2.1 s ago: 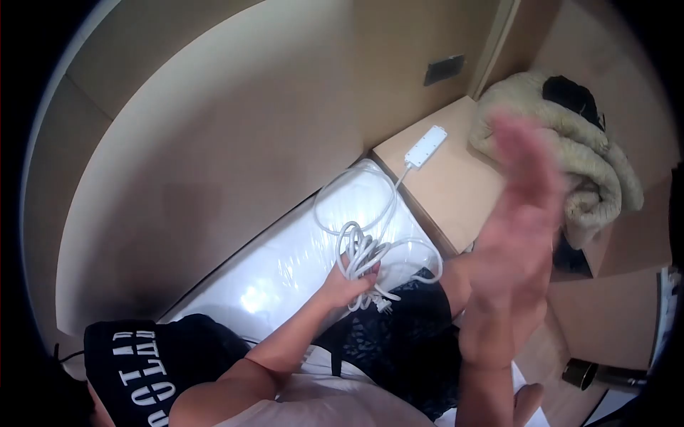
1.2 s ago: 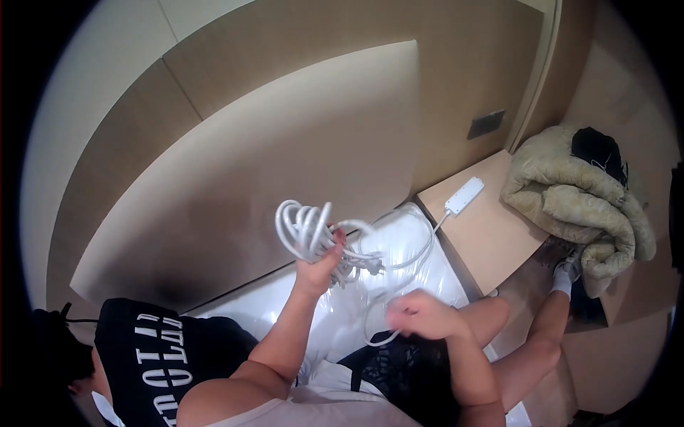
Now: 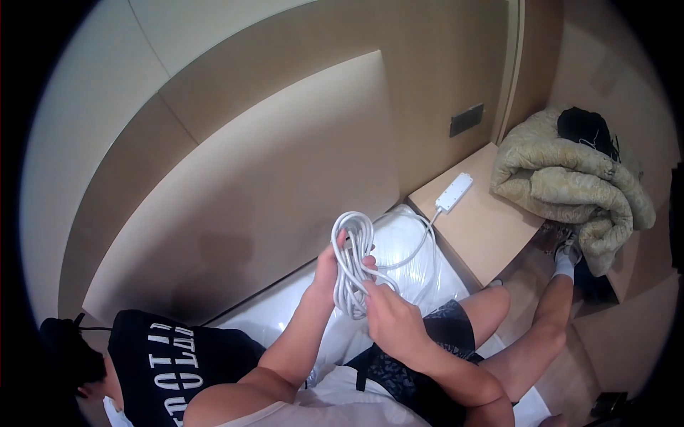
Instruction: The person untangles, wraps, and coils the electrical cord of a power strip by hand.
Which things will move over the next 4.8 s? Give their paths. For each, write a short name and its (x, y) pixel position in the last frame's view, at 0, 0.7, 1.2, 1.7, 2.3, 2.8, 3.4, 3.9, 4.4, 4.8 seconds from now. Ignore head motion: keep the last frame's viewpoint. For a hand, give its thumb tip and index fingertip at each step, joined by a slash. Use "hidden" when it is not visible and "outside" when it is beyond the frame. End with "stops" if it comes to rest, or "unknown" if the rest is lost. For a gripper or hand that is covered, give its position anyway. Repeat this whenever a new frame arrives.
white power strip with long cord: (356, 263) (365, 263) (338, 252) (318, 248) (358, 252) (410, 272) (378, 277) (403, 258) (384, 252) (355, 242)
left hand: (343, 233)/(371, 246) (340, 240)/(371, 251) (339, 249)/(339, 243) (292, 227)/(316, 212) (351, 237)/(383, 228) (410, 287)/(422, 270) (378, 291)/(403, 281) (404, 275)/(397, 251) (386, 256)/(380, 248) (314, 222)/(350, 221)
right hand: (370, 303)/(369, 285) (386, 296)/(380, 266) (369, 301)/(368, 285) (367, 334)/(372, 336) (453, 280)/(451, 277) (444, 284)/(442, 278) (452, 263)/(457, 258) (447, 254)/(437, 255) (396, 293)/(406, 291) (388, 302)/(395, 301)

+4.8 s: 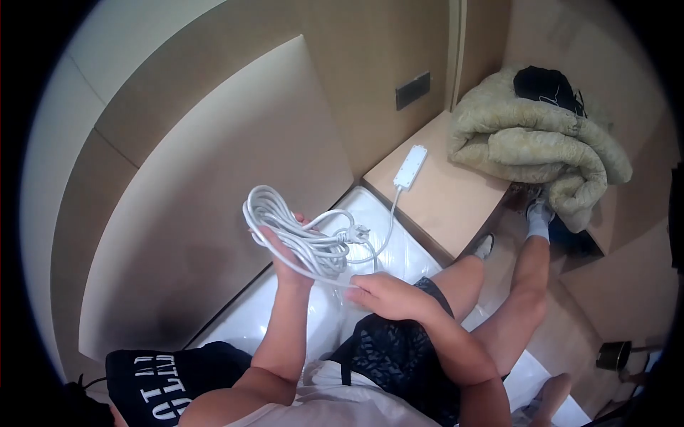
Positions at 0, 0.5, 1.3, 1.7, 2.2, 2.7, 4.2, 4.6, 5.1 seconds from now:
white power strip with long cord: (302, 239) (329, 248) (302, 252) (275, 267) (367, 272) (362, 255) (357, 278) (340, 265) (305, 243)
left hand: (257, 226)/(295, 218) (281, 224)/(317, 215) (279, 239)/(301, 219) (255, 262)/(304, 230) (364, 293)/(368, 268) (375, 273)/(357, 248) (371, 284)/(374, 262) (358, 271)/(356, 252) (316, 244)/(315, 234)
right hand: (348, 297)/(357, 294) (360, 285)/(369, 291) (355, 304)/(367, 302) (410, 241)/(420, 244) (421, 238)/(412, 233) (393, 253)/(397, 238) (364, 268)/(369, 245) (357, 278)/(359, 254) (384, 260)/(379, 267)

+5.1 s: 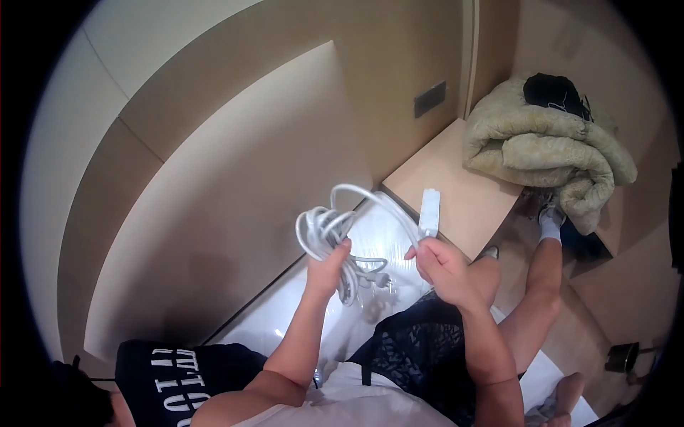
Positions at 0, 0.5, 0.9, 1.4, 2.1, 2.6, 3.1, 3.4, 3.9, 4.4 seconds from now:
white power strip with long cord: (336, 241) (353, 259) (348, 258) (344, 256) (307, 260) (329, 272) (347, 282) (368, 291) (389, 295) (385, 289)
left hand: (346, 243)/(343, 234) (321, 238)/(362, 243) (321, 243)/(350, 246) (348, 249)/(345, 242) (285, 246)/(334, 222) (331, 259)/(354, 247) (347, 276)/(368, 264) (366, 278)/(386, 279) (388, 289)/(404, 287) (384, 275)/(400, 279)
right hand: (413, 255)/(407, 263) (370, 289)/(378, 297) (372, 288)/(382, 295) (365, 299)/(375, 302) (398, 264)/(395, 247) (406, 306)/(401, 268) (403, 270)/(415, 242) (430, 251)/(433, 214) (428, 259)/(425, 215) (415, 275)/(425, 226)

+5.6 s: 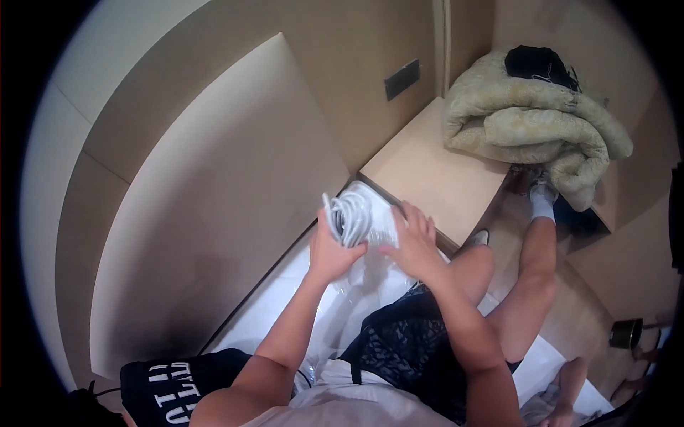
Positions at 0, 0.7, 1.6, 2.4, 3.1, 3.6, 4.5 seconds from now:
white power strip with long cord: (351, 218) (367, 208) (365, 220) (347, 131) (355, 150) (344, 242) (365, 227)
left hand: (361, 240)/(342, 209) (374, 234)/(353, 194) (308, 299)/(307, 300) (304, 300)/(303, 301) (308, 299)/(308, 299) (307, 300)/(306, 299) (337, 243)/(336, 232)
right hand: (381, 248)/(398, 209) (402, 263)/(413, 241) (376, 219)/(384, 221) (373, 131)/(387, 123) (391, 97)/(402, 100) (389, 264)/(393, 250) (452, 226)/(454, 222)

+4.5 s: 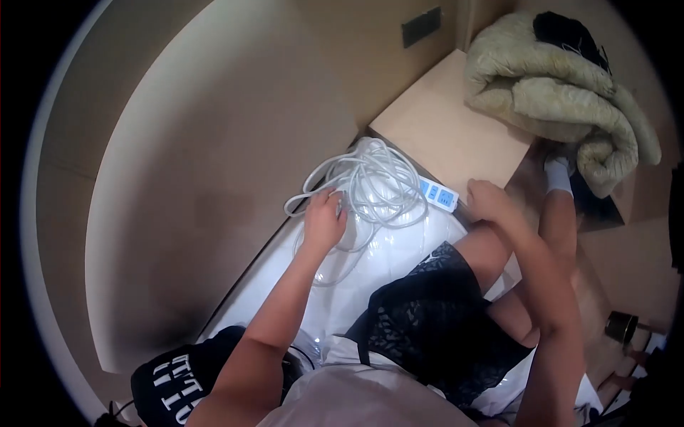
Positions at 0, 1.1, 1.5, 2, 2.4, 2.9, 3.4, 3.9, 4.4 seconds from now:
white power strip with long cord: (372, 190) (360, 206) (362, 208) (352, 206) (359, 208) (364, 222) (307, 262) (323, 287) (328, 236)
left hand: (341, 210)/(340, 198) (331, 224)/(333, 218) (340, 232)/(333, 218) (379, 240)/(371, 221) (380, 241)/(376, 224) (346, 241)/(345, 246) unknown
right hand: (471, 196)/(472, 191) (411, 184)/(406, 189) (412, 196)/(414, 191) (407, 210)/(399, 194) (431, 157)/(425, 142) (413, 130)/(410, 131) (338, 252)/(323, 200) (368, 214)/(357, 177) (346, 116)/(379, 87)

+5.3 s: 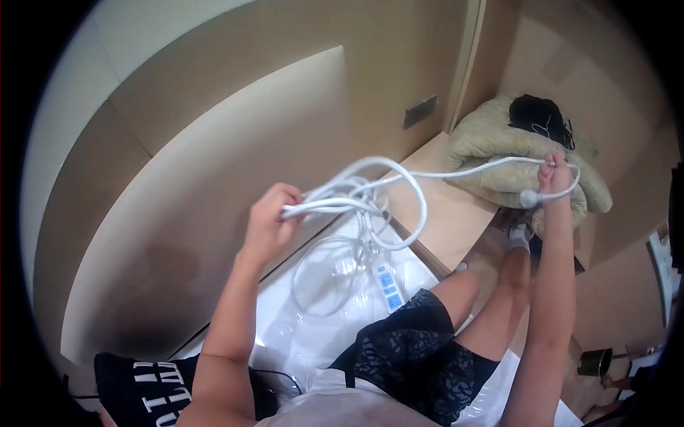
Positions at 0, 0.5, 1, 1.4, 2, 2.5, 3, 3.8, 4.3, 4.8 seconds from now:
white power strip with long cord: (353, 213) (314, 195) (350, 212) (359, 230) (350, 279) (367, 276) (339, 284) (375, 249) (396, 255) (386, 269)
left hand: (302, 214)/(298, 211) (248, 178)/(259, 188) (315, 161)/(314, 178) (349, 218)/(338, 219) (312, 274)/(305, 269) (347, 261)/(346, 264) (354, 129)/(379, 146) (371, 249)/(376, 261) (417, 255)/(421, 247) (400, 248)/(401, 212)
right hand: (554, 151)/(551, 156) (490, 150)/(484, 157) (442, 201)/(444, 197) (351, 255)/(355, 255) (474, 251)/(476, 248) (454, 202)/(455, 197) (335, 260)/(336, 246) (403, 200)/(405, 180) (431, 213)/(418, 220) (387, 260)/(371, 253)

